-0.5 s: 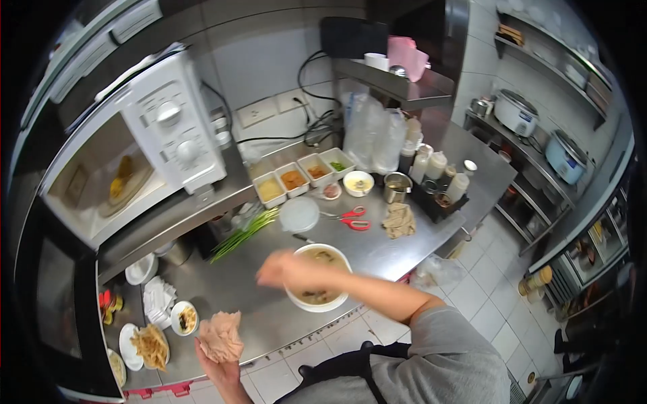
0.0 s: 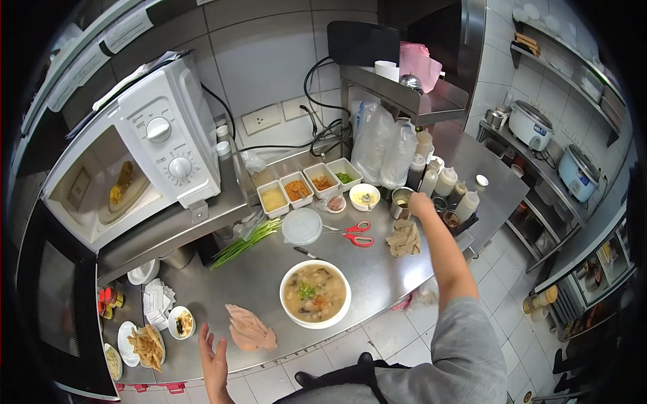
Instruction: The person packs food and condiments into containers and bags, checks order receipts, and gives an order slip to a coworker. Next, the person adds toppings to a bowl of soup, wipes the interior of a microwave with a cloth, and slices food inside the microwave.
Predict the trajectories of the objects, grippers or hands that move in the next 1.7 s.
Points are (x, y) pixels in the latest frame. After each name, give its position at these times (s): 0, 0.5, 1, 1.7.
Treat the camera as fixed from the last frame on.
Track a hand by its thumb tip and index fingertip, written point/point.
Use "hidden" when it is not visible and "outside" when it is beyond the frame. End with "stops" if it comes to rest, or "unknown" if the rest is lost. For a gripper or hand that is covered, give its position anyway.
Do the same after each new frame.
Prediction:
metal tongs: (403, 204) (344, 209) (73, 216) (90, 201)
left hand: (221, 340)/(203, 325) (202, 341)/(190, 324) (186, 358)/(180, 344) (116, 379)/(110, 371)
right hand: (411, 205)/(413, 202) (366, 238)/(367, 244) (107, 183)/(110, 192) (117, 176)/(123, 184)

